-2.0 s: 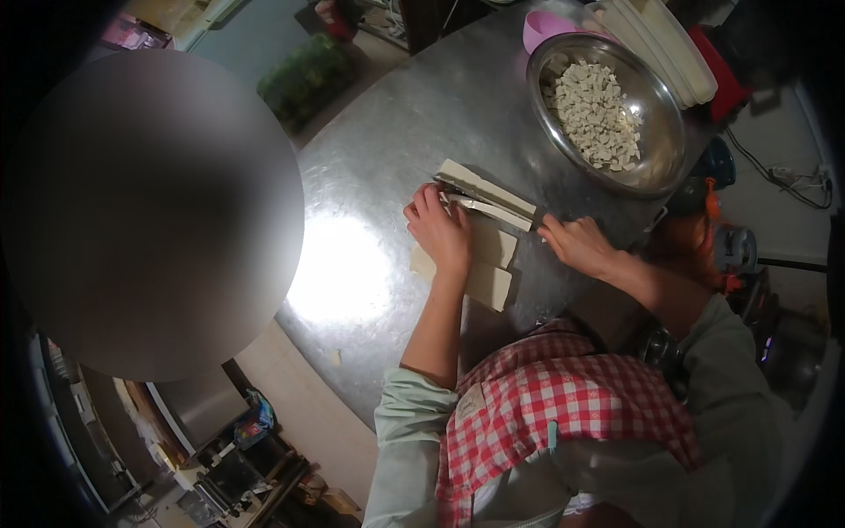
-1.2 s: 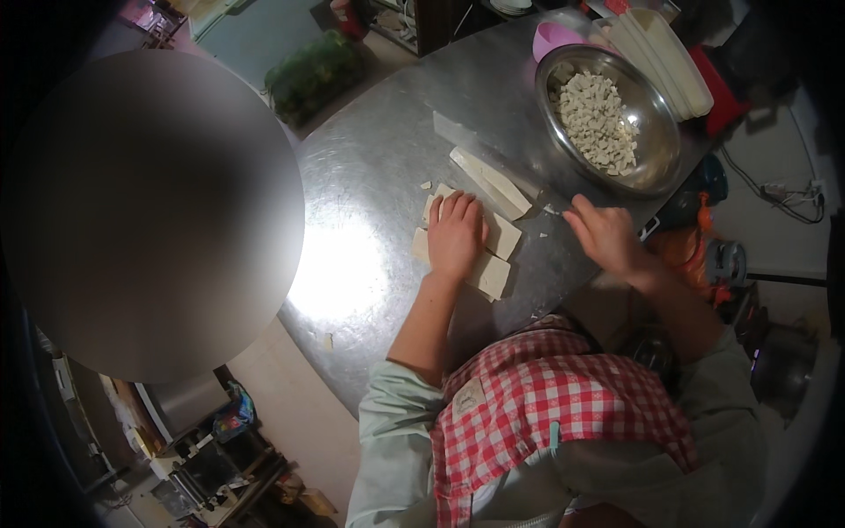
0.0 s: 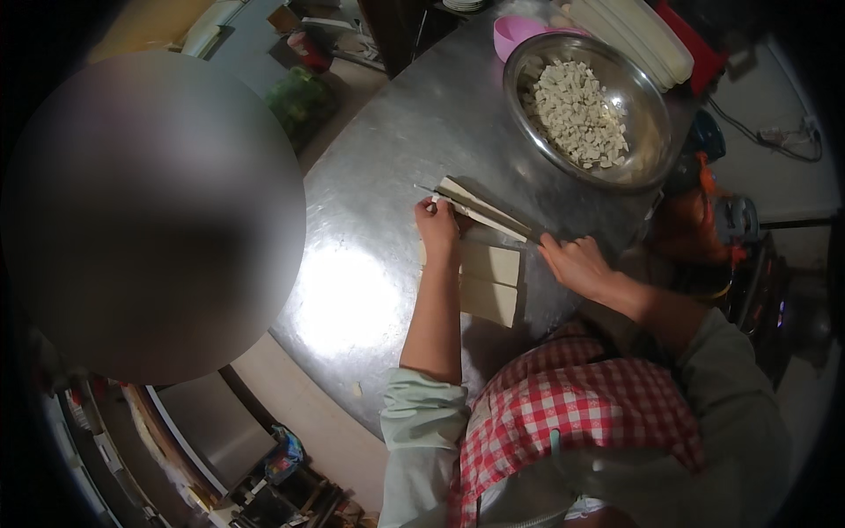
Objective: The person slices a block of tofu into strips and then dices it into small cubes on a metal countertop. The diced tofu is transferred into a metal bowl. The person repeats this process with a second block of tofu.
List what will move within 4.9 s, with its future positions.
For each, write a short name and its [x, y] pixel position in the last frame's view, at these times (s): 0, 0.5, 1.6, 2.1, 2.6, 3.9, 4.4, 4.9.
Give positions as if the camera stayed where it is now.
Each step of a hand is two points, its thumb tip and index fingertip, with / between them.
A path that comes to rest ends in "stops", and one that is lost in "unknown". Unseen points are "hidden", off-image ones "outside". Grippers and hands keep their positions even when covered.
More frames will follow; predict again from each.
steel cleaver: [482, 214] [474, 237] [484, 200] [528, 185] [524, 196] [484, 210] [477, 216] [466, 265]
pale tofu: [486, 248] [482, 261] [486, 281] [500, 236] [490, 241] [484, 256] [483, 256] [477, 281]
left hand: [444, 198]/[435, 198] [452, 231]/[439, 216] [446, 252]/[436, 233] [477, 189]/[450, 174] [451, 202]/[446, 187] [453, 210]/[436, 207] [457, 215]/[464, 205] [450, 263]/[447, 254]
right hand: [549, 255]/[551, 248] [558, 266]/[553, 258] [550, 222]/[560, 230] [580, 229]/[585, 226] [578, 233]/[575, 226] [553, 241]/[565, 235] [556, 253]/[558, 248] [553, 289]/[556, 284]

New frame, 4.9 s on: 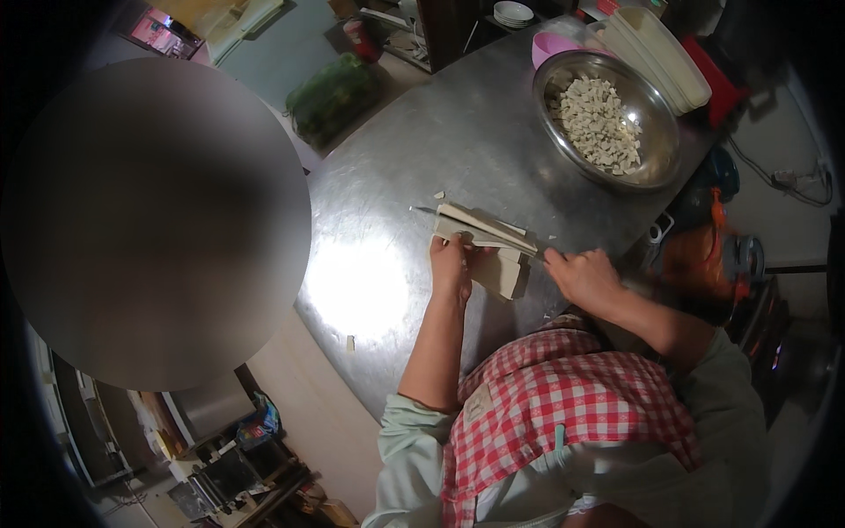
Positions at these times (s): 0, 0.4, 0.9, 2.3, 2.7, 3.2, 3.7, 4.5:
steel cleaver: [478, 232] [518, 182] [531, 154] [499, 202] [497, 203] [513, 199] [479, 222] [475, 216]
pale tofu: [486, 255] [483, 256] [496, 227] stops
left hand: [464, 236]/[462, 227] [447, 230]/[434, 219] [479, 238]/[474, 219] [488, 220]/[488, 207] [490, 222]/[489, 212] [492, 222]/[490, 216] [485, 246]/[476, 231] [477, 244]/[463, 225]
right hand: [555, 268]/[558, 263] [560, 208]/[570, 211] [573, 195]/[578, 204] [555, 230]/[561, 229] [551, 234]/[558, 230] [551, 228]/[557, 224] [539, 253]/[545, 243] [538, 249]/[549, 243]

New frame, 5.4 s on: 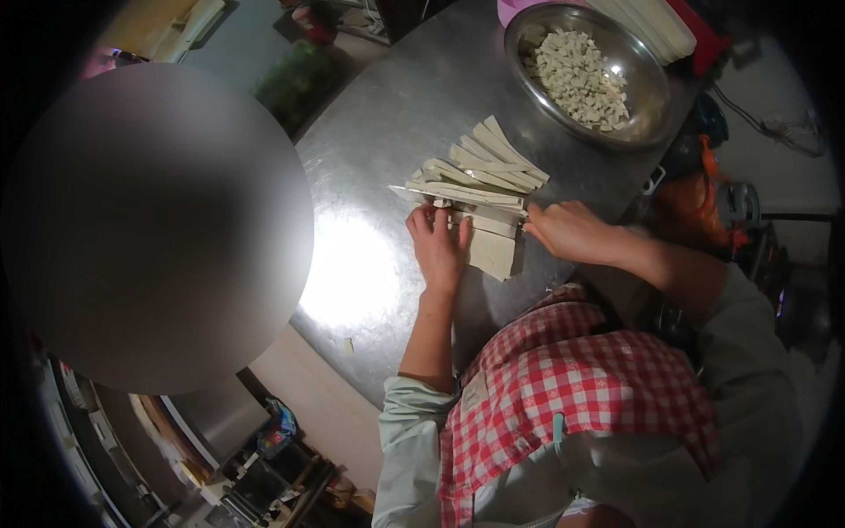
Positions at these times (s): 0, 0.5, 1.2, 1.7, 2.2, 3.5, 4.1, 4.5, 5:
steel cleaver: [465, 205] [458, 197] [466, 223] [471, 222] [469, 224] [466, 230] [466, 237] [465, 226] [483, 213]
left hand: [465, 220]/[448, 210] [460, 226]/[453, 223] [467, 246]/[453, 231] [464, 249]/[450, 237] [464, 251]/[451, 241] [461, 254]/[452, 243] [477, 262]/[464, 247] [493, 252]/[472, 231] [467, 250]/[454, 242]
right hand: [530, 229]/[541, 221] [533, 225]/[541, 214] [529, 247]/[539, 240] [527, 250]/[536, 242] [531, 256]/[540, 250] [531, 266]/[541, 256] [519, 271]/[531, 264] [522, 263]/[536, 258] [532, 241]/[544, 252]

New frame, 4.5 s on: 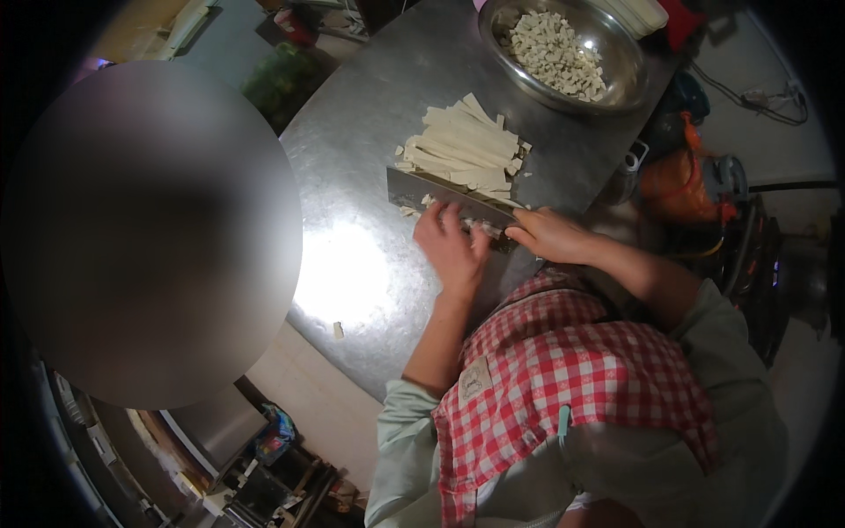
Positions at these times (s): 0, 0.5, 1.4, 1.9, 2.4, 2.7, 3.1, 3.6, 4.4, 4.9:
steel cleaver: [449, 201] [465, 187] [468, 178] [473, 173] [509, 103] [472, 133] [401, 191] [485, 148] [468, 160] [460, 155]
pale tofu: [459, 158] [459, 158] [459, 158] [459, 158] [459, 158] [458, 173] [447, 211] [447, 192] stops
left hand: [479, 225]/[456, 205] [452, 227]/[440, 220] [411, 176]/[454, 153] [399, 192]/[439, 155] [450, 202]/[410, 167] [472, 255]/[493, 196] [495, 240]/[488, 189] [443, 177]/[411, 152] [445, 181]/[421, 157] [435, 176]/[418, 157]
right hand: [508, 234]/[523, 230] [516, 210]/[530, 222] [536, 196]/[548, 226] [540, 183]/[550, 203] [567, 148]/[577, 146] [534, 165]/[540, 161] [472, 168]/[473, 160] [544, 194]/[546, 185] [526, 213]/[536, 207] [514, 205]/[521, 200]

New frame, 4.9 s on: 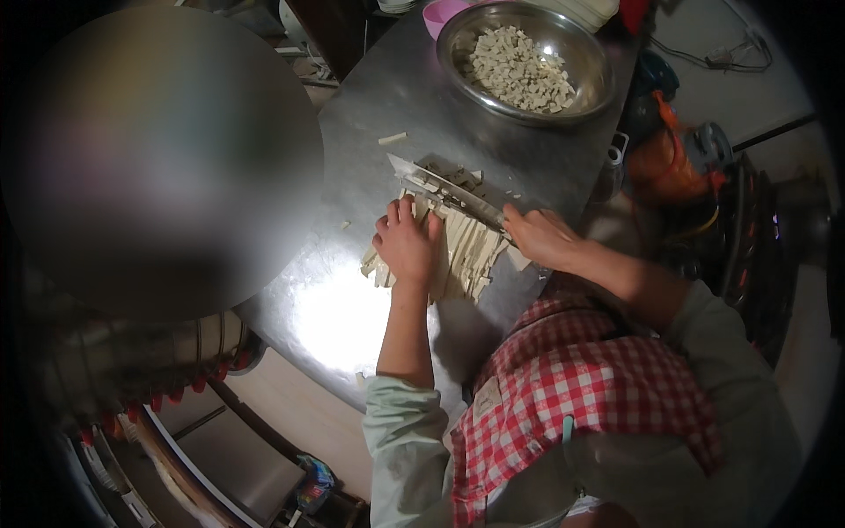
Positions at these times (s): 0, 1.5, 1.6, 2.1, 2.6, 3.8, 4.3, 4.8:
steel cleaver: [449, 190] [438, 226] [433, 217] [428, 225] [429, 234] [420, 236] [426, 259] [415, 254]
left hand: [429, 215]/[409, 199] [414, 230]/[401, 219] [412, 231]/[398, 221] [407, 239]/[396, 230] [408, 249]/[396, 240] [404, 264]/[389, 255] [409, 272]/[395, 263] [414, 282]/[403, 273]
right hand: [510, 229]/[516, 223] [502, 255]/[509, 248] [495, 249]/[502, 243] [501, 256]/[508, 247] [491, 261]/[498, 252] [492, 268]/[495, 258] [491, 280]/[496, 270] [484, 281]/[491, 271]

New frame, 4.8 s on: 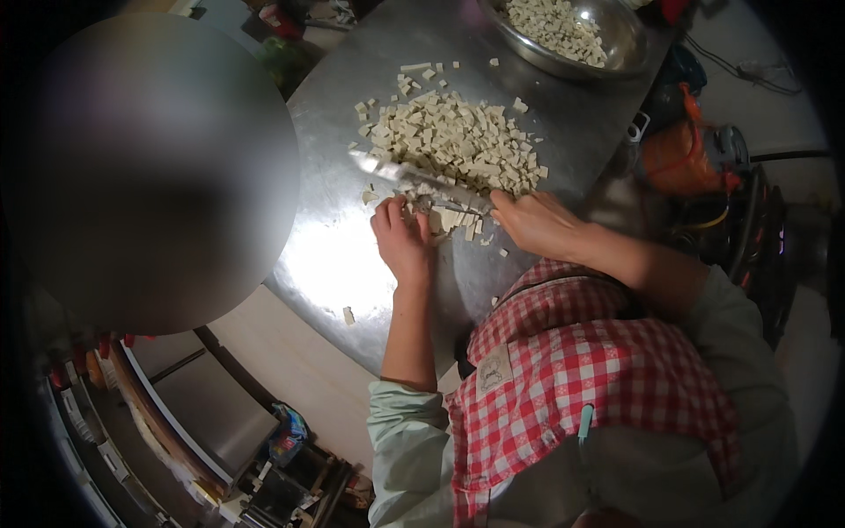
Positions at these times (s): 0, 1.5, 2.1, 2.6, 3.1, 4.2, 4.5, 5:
steel cleaver: [425, 182] [435, 240] [464, 153] [470, 179] [453, 188] [479, 118] [513, 107] [500, 135]
pale tofu: [449, 150] [449, 150] [449, 150] [449, 150] [449, 150] [452, 156] [459, 150] [447, 127]
left hand: [418, 215]/[408, 203] [429, 268]/[419, 261] [542, 237]/[547, 222] [510, 253]/[510, 237] [501, 267]/[502, 250] [500, 235]/[483, 199] [480, 181]/[417, 139] [472, 124]/[428, 84]
right hand: [496, 219]/[504, 210] [499, 259]/[506, 249] [544, 157]/[549, 147] [553, 188]/[560, 176] [534, 209]/[533, 197] [553, 149]/[563, 143] [559, 143]/[565, 148] [517, 167]/[522, 176]

